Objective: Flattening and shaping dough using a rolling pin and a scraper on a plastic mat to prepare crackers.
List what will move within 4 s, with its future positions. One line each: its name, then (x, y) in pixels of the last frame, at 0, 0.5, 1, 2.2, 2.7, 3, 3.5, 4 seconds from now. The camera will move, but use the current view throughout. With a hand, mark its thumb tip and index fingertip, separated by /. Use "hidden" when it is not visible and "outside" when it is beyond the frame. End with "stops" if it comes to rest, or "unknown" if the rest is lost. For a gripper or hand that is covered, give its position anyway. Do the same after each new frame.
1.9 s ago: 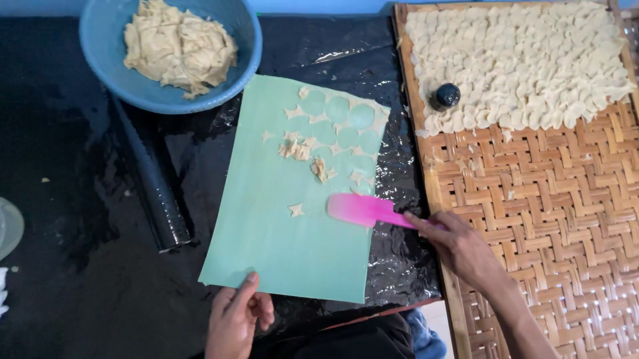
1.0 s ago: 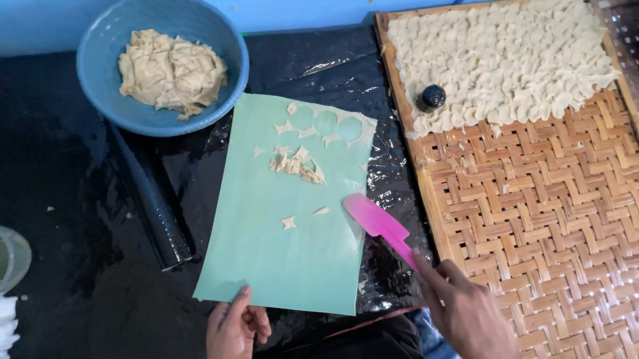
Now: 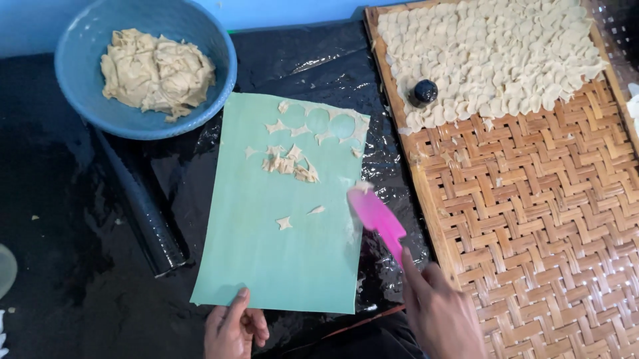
pink plastic spatula: (385, 225) (366, 154) (344, 180) (320, 148) (310, 168) (314, 129) (384, 136) (343, 182)
green plastic mat: (285, 203) (290, 205) (288, 206) (297, 208) (299, 208) (298, 207) (296, 205) (296, 200)
small clump of dough scraps: (290, 165) (290, 165) (290, 165) (282, 170) (274, 197) (273, 206) (273, 206) (288, 204)
left hand: (244, 287)/(258, 293) (250, 286)/(264, 291) (249, 284)/(264, 290) (258, 283)/(270, 290) (263, 284)/(277, 313) (262, 283)/(278, 315) (263, 284)/(280, 309) (265, 282)/(284, 307)
right hand: (406, 282)/(404, 244) (384, 210)/(382, 175) (392, 230)/(380, 197) (368, 174)/(351, 150) (356, 182)/(339, 164) (358, 157)/(343, 143) (419, 172)/(413, 153) (384, 208)/(376, 190)

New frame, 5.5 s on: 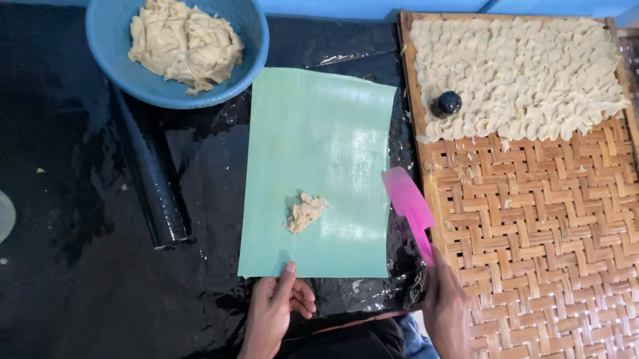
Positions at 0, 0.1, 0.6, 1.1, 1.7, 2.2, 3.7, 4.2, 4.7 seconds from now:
pink plastic spatula: (415, 214) (408, 217) (421, 225) (409, 237) (423, 238) (396, 246) (357, 212) (452, 174) (447, 189)
green plastic mat: (318, 176) (317, 173) (319, 172) (317, 168) (318, 169) (319, 168) (327, 168) (325, 171) (340, 172)
left hand: (289, 263)/(305, 290) (289, 262)/(306, 292) (291, 259)/(307, 291) (290, 258)/(306, 288) (290, 259)/(308, 291) (290, 257)/(307, 289) (318, 261)/(337, 276) (271, 252)/(263, 247) (196, 228)/(146, 219)
right hand: (431, 272)/(436, 247) (426, 279)/(430, 251) (441, 286)/(446, 258) (434, 296)/(435, 270) (444, 299)/(446, 276) (428, 301)/(428, 282) (393, 264)/(389, 254) (466, 233)/(466, 231) (384, 225)/(385, 211)

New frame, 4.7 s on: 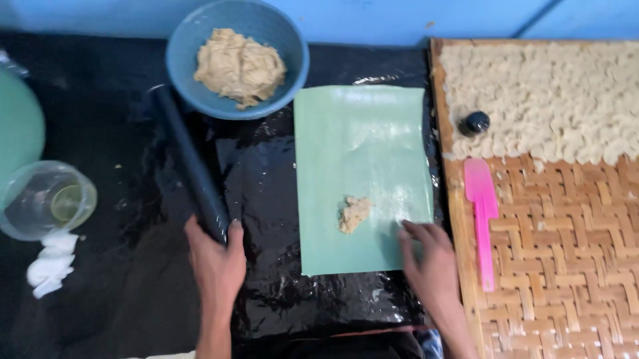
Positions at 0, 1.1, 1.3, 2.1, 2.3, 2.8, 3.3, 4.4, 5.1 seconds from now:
black rolling pin: (193, 168) (323, 211) (339, 205) (338, 197) (339, 178) (344, 202) (345, 198) (348, 174) (348, 202)
left hand: (235, 224)/(195, 213) (301, 238)/(291, 209) (312, 226)/(310, 195) (328, 176)/(314, 143) (330, 142)/(313, 109) (322, 212)/(316, 176) (313, 206)/(324, 180) (330, 187)/(322, 153) (332, 236)/(325, 195)
right hand: (406, 234)/(408, 222) (389, 274)/(371, 249) (372, 276)/(368, 246) (379, 162)/(386, 134) (385, 130)/(398, 104) (388, 207)/(405, 174) (392, 203)/(399, 176) (391, 148)/(408, 119) (383, 220)/(398, 185)

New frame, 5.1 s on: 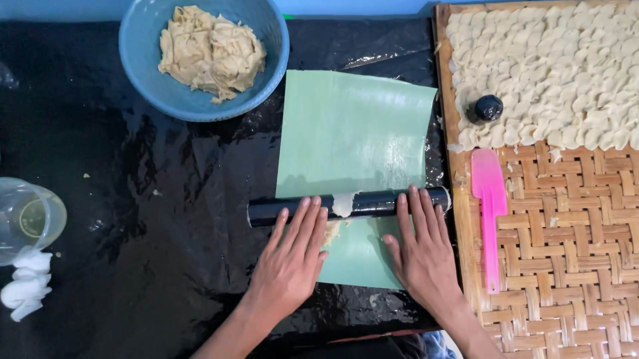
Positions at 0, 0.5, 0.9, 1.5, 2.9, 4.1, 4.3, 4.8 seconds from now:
green plastic mat: (351, 179) (351, 179) (351, 179) (351, 179) (351, 179) (355, 189) (360, 191) (358, 197)
black rolling pin: (349, 205) (350, 158) (349, 215) (347, 180) (345, 191) (333, 200) (331, 198) (330, 190)
left hand: (329, 251)/(321, 206) (332, 176)/(318, 134) (314, 231)/(317, 201) (331, 166)/(309, 124) (336, 202)/(317, 157) (306, 221)/(302, 188) (305, 220)/(299, 188) (304, 211)/(298, 179)
right hand: (387, 232)/(405, 192) (392, 125)/(418, 94) (381, 211)/(395, 174) (376, 150)/(392, 110) (379, 166)/(401, 129) (384, 283)/(359, 251) (385, 284)/(364, 251) (379, 271)/(366, 234)

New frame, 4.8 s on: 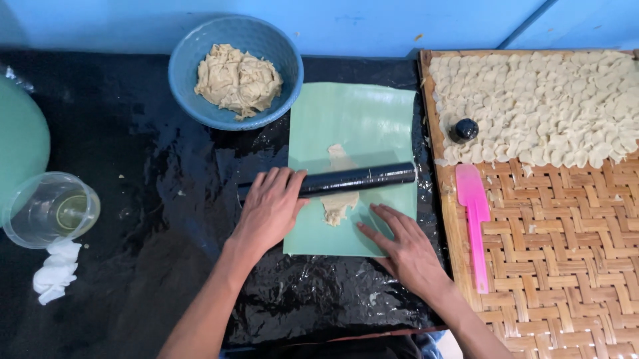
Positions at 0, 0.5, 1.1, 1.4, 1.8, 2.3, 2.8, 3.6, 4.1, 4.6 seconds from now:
black rolling pin: (327, 182) (338, 215) (339, 195) (343, 220) (343, 183) (345, 164) (347, 204) (347, 203) (348, 162) (352, 204)
left hand: (305, 201)/(300, 172) (317, 231)/(314, 199) (326, 194)/(307, 157) (309, 237)/(315, 207) (317, 197)/(319, 169) (328, 139)/(309, 108) (314, 220)/(315, 187) (312, 217)/(316, 186) (331, 131)/(317, 100) (327, 221)/(319, 186)
right hand: (372, 258)/(359, 222) (361, 200)/(363, 169) (364, 172)/(376, 141) (367, 225)/(380, 187) (371, 172)/(381, 145) (365, 119)/(383, 95) (368, 216)/(384, 174) (377, 220)/(378, 191) (365, 130)/(376, 103) (375, 222)/(385, 188)

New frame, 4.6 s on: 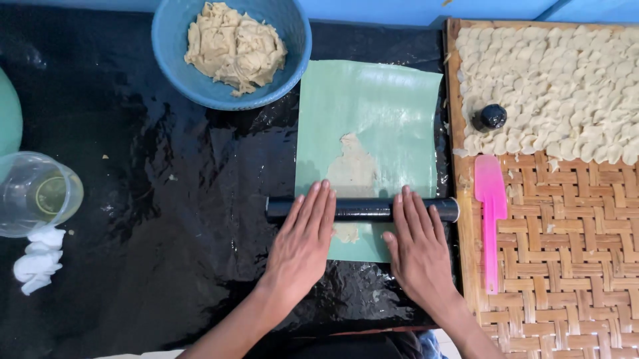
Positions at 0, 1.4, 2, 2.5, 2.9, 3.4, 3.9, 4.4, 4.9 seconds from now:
black rolling pin: (362, 209) (364, 232) stops
left hand: (334, 226)/(326, 187) (335, 246)/(328, 211) (336, 248)/(326, 209) (334, 244)/(325, 205) (334, 241)/(326, 202) stops
right hand: (388, 231)/(401, 193) (398, 226)/(406, 197) (395, 225)/(404, 196) (394, 222)/(402, 194) (394, 218)/(400, 192) (393, 221)/(402, 194) stops

